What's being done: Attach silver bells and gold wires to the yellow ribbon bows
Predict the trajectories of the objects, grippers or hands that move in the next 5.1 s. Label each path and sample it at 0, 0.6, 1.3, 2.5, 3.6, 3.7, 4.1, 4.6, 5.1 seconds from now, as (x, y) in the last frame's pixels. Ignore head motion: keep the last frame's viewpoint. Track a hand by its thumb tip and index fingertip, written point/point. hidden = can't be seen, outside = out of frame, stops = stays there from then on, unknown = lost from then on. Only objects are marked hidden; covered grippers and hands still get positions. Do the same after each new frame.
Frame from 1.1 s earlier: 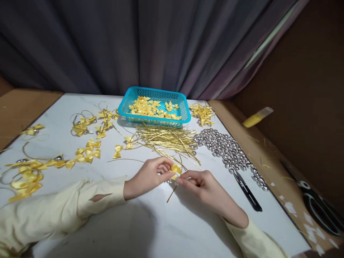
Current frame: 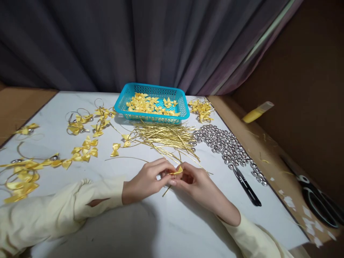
left hand: (174, 175)/(176, 175) (167, 170)/(172, 173) (168, 171)/(172, 173) (170, 170)/(170, 168) (169, 177)/(172, 180) (169, 178)/(173, 180) (168, 176)/(179, 175) (166, 176)/(179, 175) (167, 178)/(178, 180)
right hand: (169, 180)/(179, 180) (176, 181)/(174, 183) (173, 175)/(179, 177) (180, 175)/(184, 183) (171, 182)/(173, 189) (173, 181)/(174, 190) (176, 180)/(178, 185) (186, 167)/(179, 167) (186, 164)/(183, 163)

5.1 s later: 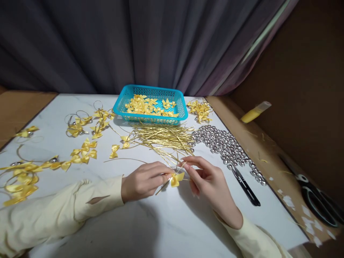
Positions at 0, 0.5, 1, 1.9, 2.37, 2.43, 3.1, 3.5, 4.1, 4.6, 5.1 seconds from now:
left hand: (166, 179)/(176, 180) (166, 180)/(175, 184) (167, 172)/(173, 170) (169, 178)/(178, 175) (169, 186)/(175, 184) (169, 185)/(175, 184) (165, 178)/(172, 183) (168, 180)/(173, 180) (164, 181)/(171, 185) (166, 183)/(172, 184) (164, 179)/(171, 182)
right hand: (184, 165)/(181, 163) (184, 164)/(181, 158) (176, 177)/(174, 182) (177, 180)/(177, 190) (180, 165)/(178, 179) (179, 166)/(179, 180) (180, 169)/(180, 183) (180, 176)/(179, 191) (182, 181)/(177, 192) (183, 181)/(177, 190) (182, 177)/(181, 184)

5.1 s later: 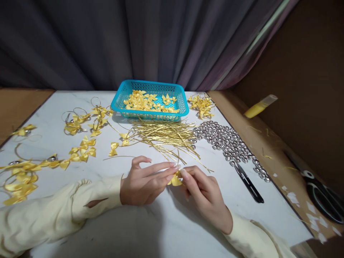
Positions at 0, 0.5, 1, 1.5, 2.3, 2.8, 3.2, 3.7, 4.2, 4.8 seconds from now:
yellow ribbon bow with gold wire and silver bell: (175, 179) (172, 171) (173, 173) (176, 178) (176, 180) (176, 179) (177, 178) (177, 178) (173, 170) (173, 171)
left hand: (165, 178)/(172, 180) (165, 169)/(170, 174) (162, 171)/(168, 176) (162, 178)/(171, 180) (162, 180)/(171, 181) (162, 178)/(171, 180) (162, 178)/(172, 180) (164, 178)/(172, 180) (164, 168)/(170, 173) (162, 171)/(169, 174)
right hand: (183, 175)/(182, 182) (178, 181)/(182, 180) (182, 168)/(176, 184) (181, 164)/(182, 183) (184, 171)/(187, 191) (185, 172)/(186, 190) (186, 172)/(187, 190) (185, 174)/(186, 191) (172, 181)/(182, 177) (182, 168)/(183, 182)

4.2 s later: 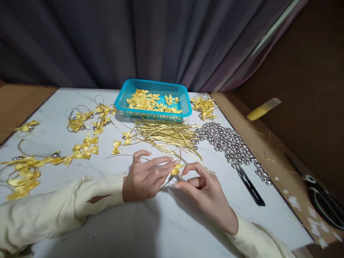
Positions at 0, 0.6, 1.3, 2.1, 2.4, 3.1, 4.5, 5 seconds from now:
yellow ribbon bow with gold wire and silver bell: (176, 170) (176, 171) (178, 175) (179, 180) (180, 181) (176, 176) (186, 181) (188, 185)
left hand: (168, 168)/(173, 173) (165, 171)/(173, 174) (166, 173)/(174, 177) (171, 176)/(176, 180) (176, 177)/(178, 175) (183, 165)/(175, 167) (177, 174)/(183, 167) (175, 180)/(186, 178)
right hand: (175, 181)/(185, 178) (186, 168)/(186, 183) (185, 175)/(188, 191) (183, 177)/(189, 193) (180, 173)/(188, 189) (183, 171)/(176, 183) (186, 190)/(181, 202) (189, 197)/(178, 203)

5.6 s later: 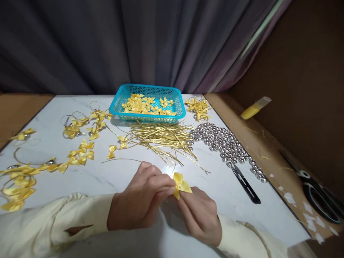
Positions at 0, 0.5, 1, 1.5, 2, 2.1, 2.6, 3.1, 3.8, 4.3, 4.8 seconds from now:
yellow ribbon bow with gold wire and silver bell: (180, 185) (180, 178) (179, 167) (180, 170) (181, 173) (182, 172) (183, 176) (179, 175) (165, 173) (165, 173) (167, 179)
left hand: (166, 187)/(176, 187) (167, 180)/(174, 183) (167, 168)/(179, 163) (159, 173)/(179, 171) (167, 174)/(178, 167) (169, 172)/(179, 161) (173, 176)/(180, 176) (178, 176)/(177, 175) (167, 171)/(163, 177) (166, 172)/(165, 176) (168, 180)/(165, 182)
right hand: (182, 197)/(170, 204) (181, 185)/(174, 195) (195, 171)/(193, 161) (182, 182)/(178, 188) (184, 181)/(187, 195) (186, 179)/(186, 191) (189, 160)/(193, 184) (188, 162)/(193, 180) (178, 179)/(172, 186) (175, 181)/(167, 186) (174, 183)/(165, 189)

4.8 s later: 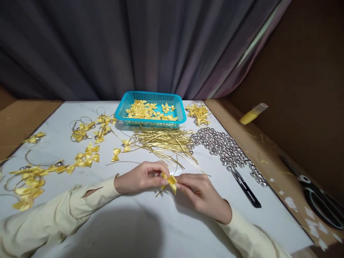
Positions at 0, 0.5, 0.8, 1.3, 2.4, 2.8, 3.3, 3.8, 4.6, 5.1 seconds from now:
yellow ribbon bow with gold wire and silver bell: (169, 181) (172, 182) (171, 182) (172, 192) (176, 178) (172, 174) (171, 172) (171, 179) (172, 178) (174, 176)
left hand: (170, 181)/(167, 183) (171, 184)/(169, 183) (170, 181)/(169, 187) (171, 190)/(171, 197) (169, 179)/(167, 165) (169, 176)/(165, 187) (170, 170)/(168, 183) (172, 173)/(166, 186) (170, 174)/(163, 185) (169, 176)/(167, 186)
right hand: (176, 184)/(167, 190) (180, 184)/(167, 188) (184, 187)/(167, 185) (180, 188)/(166, 198) (191, 186)/(177, 179) (185, 185)/(177, 184) (181, 182)/(176, 186) (180, 184)/(177, 192) (183, 183)/(179, 192) (182, 185)/(180, 195)

